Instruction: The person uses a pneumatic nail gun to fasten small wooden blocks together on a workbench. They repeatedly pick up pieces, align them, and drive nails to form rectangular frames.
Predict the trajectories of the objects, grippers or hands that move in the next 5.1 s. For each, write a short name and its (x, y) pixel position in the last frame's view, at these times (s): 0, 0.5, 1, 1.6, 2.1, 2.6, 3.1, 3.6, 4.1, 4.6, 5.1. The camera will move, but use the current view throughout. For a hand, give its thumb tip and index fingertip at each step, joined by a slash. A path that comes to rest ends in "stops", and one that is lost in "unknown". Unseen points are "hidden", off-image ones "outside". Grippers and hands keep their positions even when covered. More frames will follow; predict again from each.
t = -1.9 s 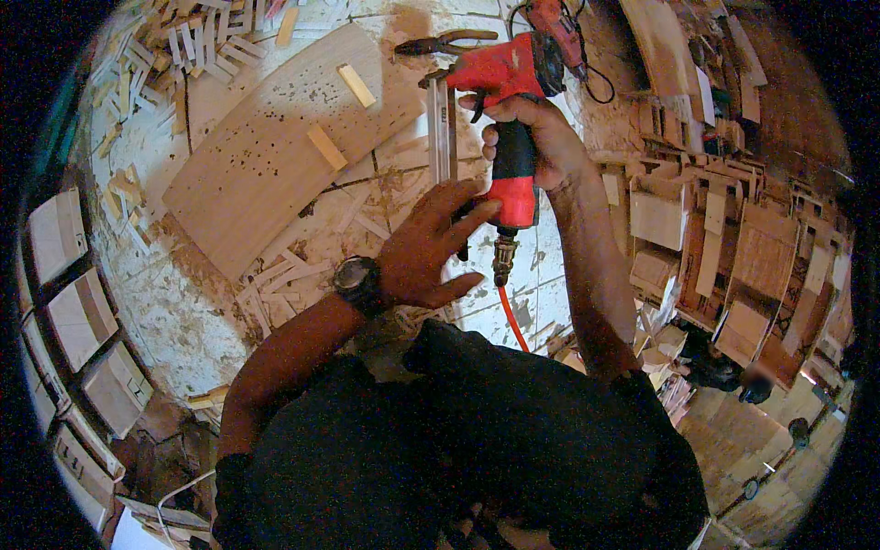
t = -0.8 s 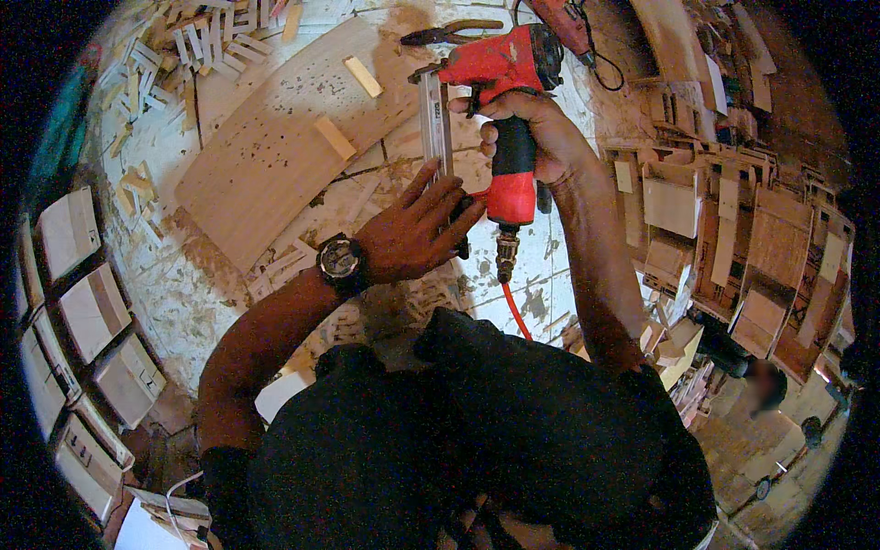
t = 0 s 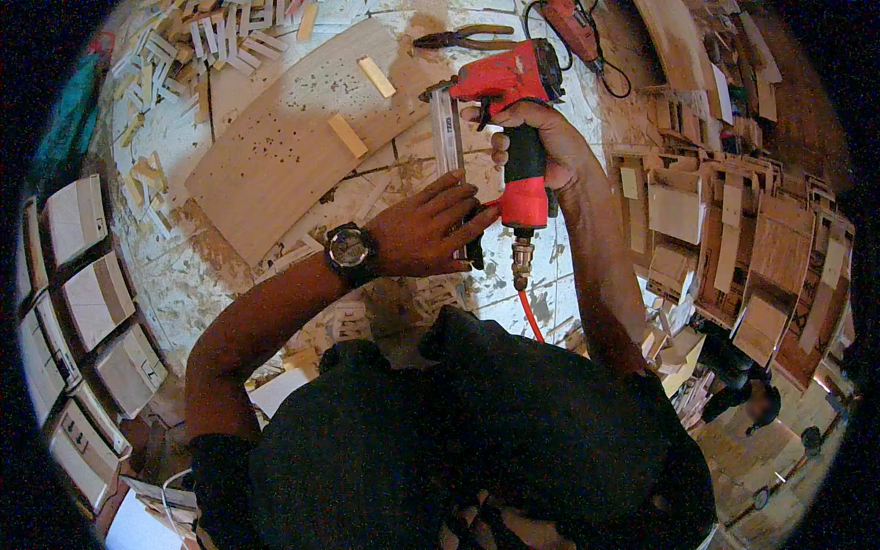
red pneumatic nail gun: (506, 121) (506, 129) (501, 139) (501, 132) (484, 138) (490, 143) (488, 148) (490, 150) (485, 156) (424, 160) (388, 159)
small yellow wooden block: (348, 135) (348, 135) (348, 135) (348, 135) (342, 130) (335, 153) (329, 157) (337, 145) stops
thin white wooden strip: hidden hidden hidden hidden hidden hidden hidden hidden (375, 205) (325, 154) (327, 156)
left hand: (456, 262)/(495, 209) (446, 265)/(494, 219) (459, 270)/(488, 224) (411, 199)/(383, 156) (358, 142)/(329, 114) (325, 168)/(315, 140) (337, 163)/(316, 151) (363, 184)/(344, 166) (374, 205)/(365, 200) (319, 157)/(325, 159) (324, 167)/(323, 155)
right hand: (502, 117)/(495, 117) (507, 124)/(491, 120) (497, 137)/(491, 136) (496, 138)/(489, 131) (471, 161)/(470, 140) (476, 166)/(479, 142) (477, 166)/(480, 149) (477, 174)/(483, 148) (471, 183)/(477, 155) (414, 197)/(419, 159) (377, 192)/(386, 161)

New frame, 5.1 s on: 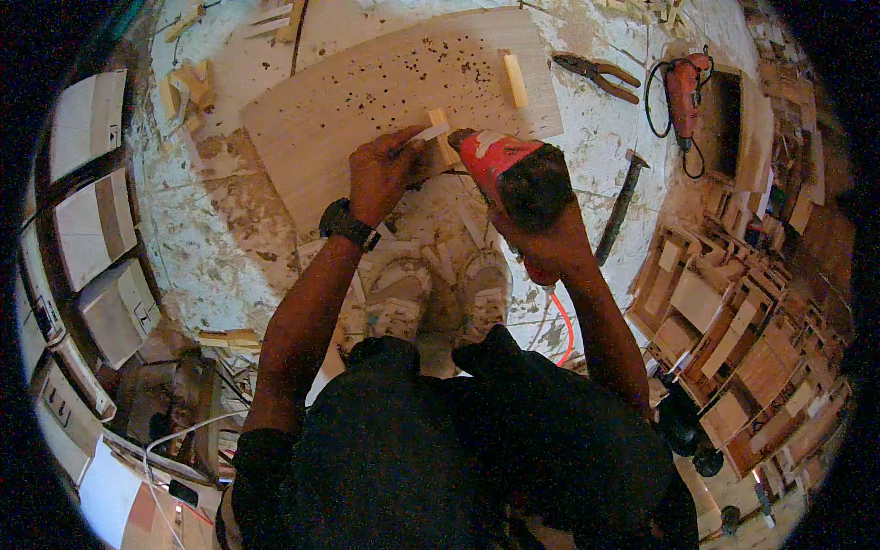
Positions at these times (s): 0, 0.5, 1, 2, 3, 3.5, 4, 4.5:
red pneumatic nail gun: (513, 186) (500, 174) (500, 177) (537, 184) (587, 211) (564, 203) (537, 192) (528, 184)
thin white wooden strip: hidden hidden hidden hidden (455, 195) (445, 156) (445, 145) (443, 143)
left hand: (418, 147)/(417, 131) (419, 144)/(422, 133) (419, 144)/(423, 134) (423, 138)/(424, 125) (453, 212)/(455, 201) (446, 164)/(441, 149) (443, 156)/(437, 146) (443, 157)/(436, 153)
right hand: (493, 217)/(506, 183) (482, 207)/(492, 173) (481, 207)/(492, 182) (513, 212)/(525, 183) (564, 231)/(577, 209) (540, 233)/(551, 205) (516, 223)/(528, 188) (513, 215)/(519, 180)

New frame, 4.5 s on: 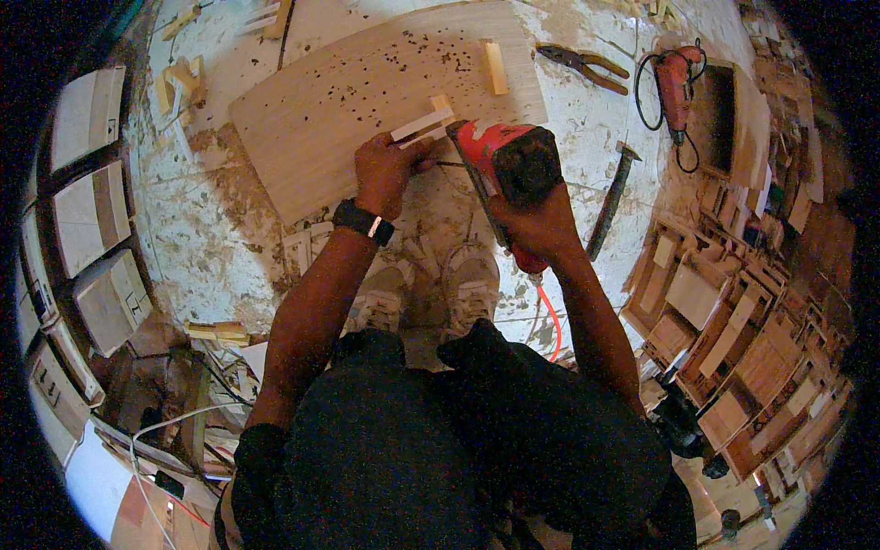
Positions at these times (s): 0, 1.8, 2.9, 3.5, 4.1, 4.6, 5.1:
red pneumatic nail gun: (509, 172) (591, 194) (585, 203) (582, 205) (588, 204) (607, 219) (600, 215)
thin pale wooden strip: hidden hidden hidden hidden hidden (526, 127) (516, 160)
left hand: (426, 148)/(420, 145) (217, 237)/(207, 231) (434, 135)/(420, 115) (446, 127)/(420, 114) (439, 138)/(425, 126) (517, 157)/(512, 146) (516, 202)/(507, 195)
right hand: (493, 202)/(500, 169) (573, 219)/(583, 203) (567, 221)/(581, 205) (562, 220)/(575, 205) (571, 218)/(582, 203) (583, 229)/(595, 213) (578, 230)/(591, 213)

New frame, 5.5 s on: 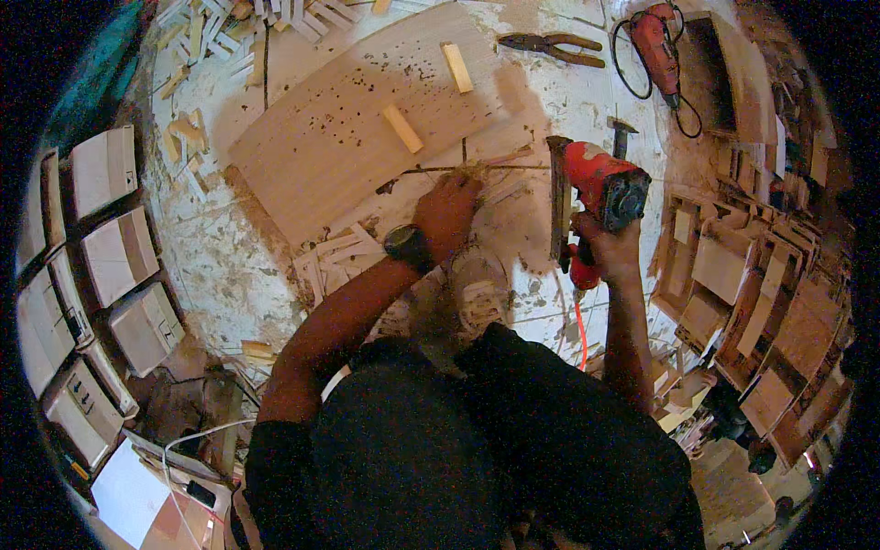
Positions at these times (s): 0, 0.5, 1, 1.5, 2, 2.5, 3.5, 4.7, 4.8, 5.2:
red pneumatic nail gun: (595, 192) (591, 194) (577, 189) (498, 163) (463, 153) (451, 154) (553, 179) (560, 191) stops
thin white wooden strip: hidden hidden (382, 196) (393, 131) (397, 136) (396, 138) (388, 139) (396, 130) (394, 131) (387, 138)
left hand: (472, 204)/(475, 191) (374, 256)/(382, 238) (389, 216)/(387, 201) (389, 137)/(389, 138) (398, 138)/(396, 141) (398, 139)/(397, 142) (373, 210)/(369, 198) (394, 145)/(391, 131) (393, 145)/(393, 129) (387, 149)/(383, 132)
right hand: (575, 217)/(586, 196) (572, 221)/(583, 198) (558, 218)/(569, 197) (477, 198)/(489, 164) (440, 190)/(459, 153) (433, 192)/(440, 159) (532, 207)/(541, 183) (545, 223)/(552, 196) (539, 215)/(550, 192) (535, 211)/(548, 189)

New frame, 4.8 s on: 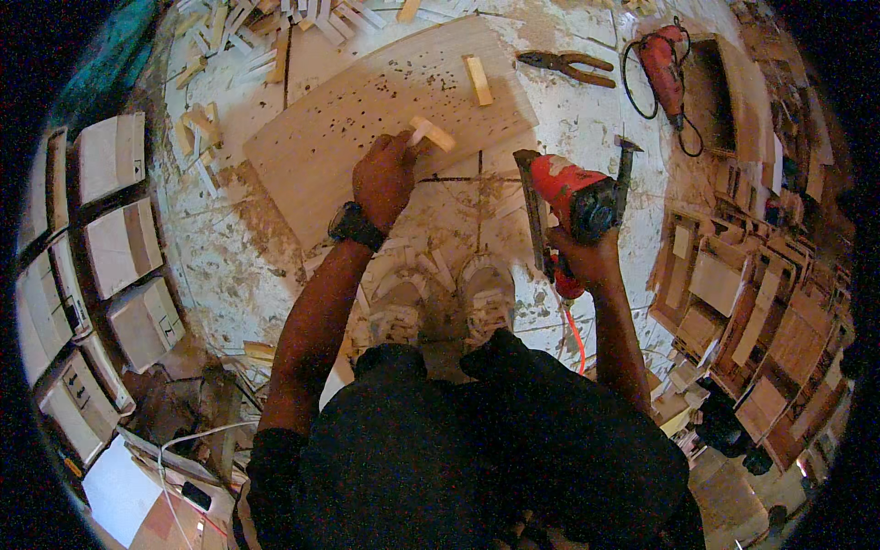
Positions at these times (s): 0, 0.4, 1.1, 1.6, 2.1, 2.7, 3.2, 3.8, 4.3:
red pneumatic nail gun: (569, 206) (569, 207) (566, 206) (574, 211) (569, 208) (558, 207) (540, 201) (491, 182) (469, 174)
small yellow wooden block: (433, 133) (425, 139) (415, 141) stops
thin white wooden strip: (414, 139) (406, 145) (392, 152) stops
thin white wooden strip: hidden hidden hidden hidden (378, 240) (414, 161) stops
left hand: (411, 153)/(411, 137) (404, 156)/(401, 139) (386, 167)/(381, 151) (361, 199)/(355, 182) (378, 248)/(375, 235) (412, 176)/(411, 178) (408, 176)/(407, 168) (410, 173)/(407, 172) (411, 170)/(411, 174)
right hand: (550, 227)/(560, 206) (547, 224)/(558, 203) (551, 233)/(555, 207) (557, 235)/(564, 211) (552, 237)/(559, 210) (541, 234)/(547, 211) (522, 222)/(529, 197) (477, 211)/(484, 176) (459, 206)/(462, 172)

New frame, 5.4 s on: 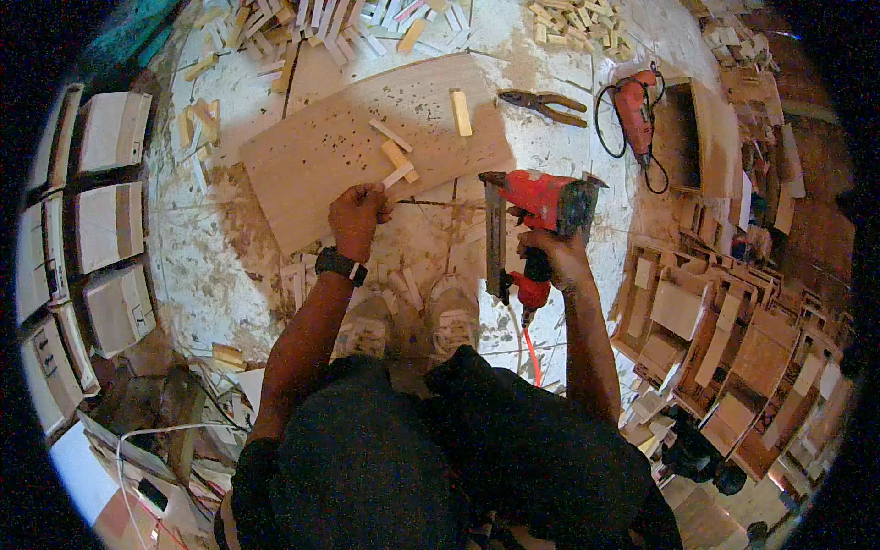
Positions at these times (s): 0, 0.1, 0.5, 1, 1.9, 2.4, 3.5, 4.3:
red pneumatic nail gun: (538, 224) (517, 216) (458, 197) (468, 197) (523, 220) (536, 225) (594, 166) (616, 163)
thin white wooden strip: (396, 175) (397, 176) (394, 179) (395, 181) (378, 174) stops
left hand: (381, 186)/(382, 192) (381, 187)/(382, 191) (385, 190)/(384, 193) (386, 190)/(381, 191) (424, 182)/(431, 197) (427, 190)/(439, 178) (498, 290)/(497, 212) (450, 251)/(504, 180)
right hand: (523, 238)/(525, 217) (505, 234)/(509, 212) (447, 219)/(452, 192) (456, 222)/(458, 196) (508, 261)/(514, 234) (523, 265)/(529, 234) (613, 163)/(594, 135) (661, 170)/(629, 128)

